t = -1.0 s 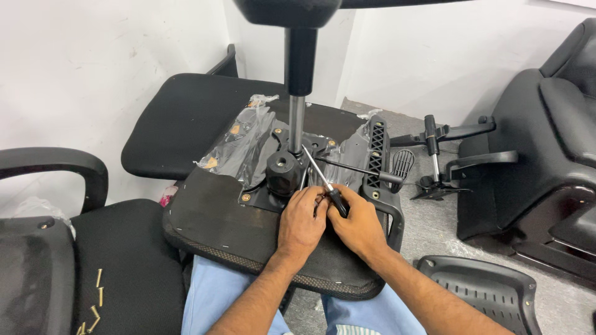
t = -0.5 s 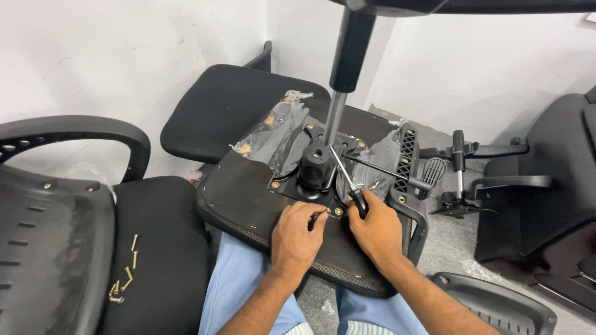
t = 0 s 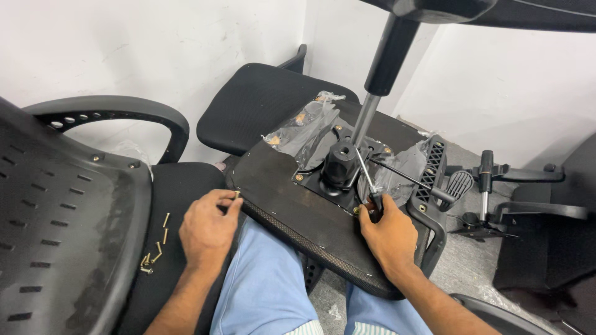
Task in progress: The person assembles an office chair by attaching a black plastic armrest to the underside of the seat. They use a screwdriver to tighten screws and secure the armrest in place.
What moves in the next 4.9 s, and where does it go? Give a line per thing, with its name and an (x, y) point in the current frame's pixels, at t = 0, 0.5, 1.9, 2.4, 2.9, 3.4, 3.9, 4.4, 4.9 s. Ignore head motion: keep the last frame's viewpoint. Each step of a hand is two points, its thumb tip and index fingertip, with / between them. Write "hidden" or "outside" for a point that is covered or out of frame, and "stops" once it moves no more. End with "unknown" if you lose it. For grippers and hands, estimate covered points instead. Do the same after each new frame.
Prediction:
black-handled screwdriver: (370, 182) (371, 184) (376, 182) (449, 165) (463, 195) (450, 220) (451, 212) (447, 223) (442, 224)
brass screw: (237, 195) (173, 215) (161, 219) stops
left hand: (239, 201)/(231, 196) (172, 218)/(167, 220) (361, 184)/(324, 145) (358, 171)/(323, 148) (358, 172)/(322, 149) (358, 168)/(321, 147) (355, 163)/(320, 146) (365, 160)/(346, 131) (427, 201)/(428, 182)
right hand: (362, 206)/(374, 208) (356, 211)/(376, 211) (374, 206)/(373, 201) (431, 183)/(428, 178) (454, 195)/(449, 190) (446, 178)/(422, 202) (427, 178)/(423, 191) (426, 182)/(420, 197) (428, 195)/(425, 201)

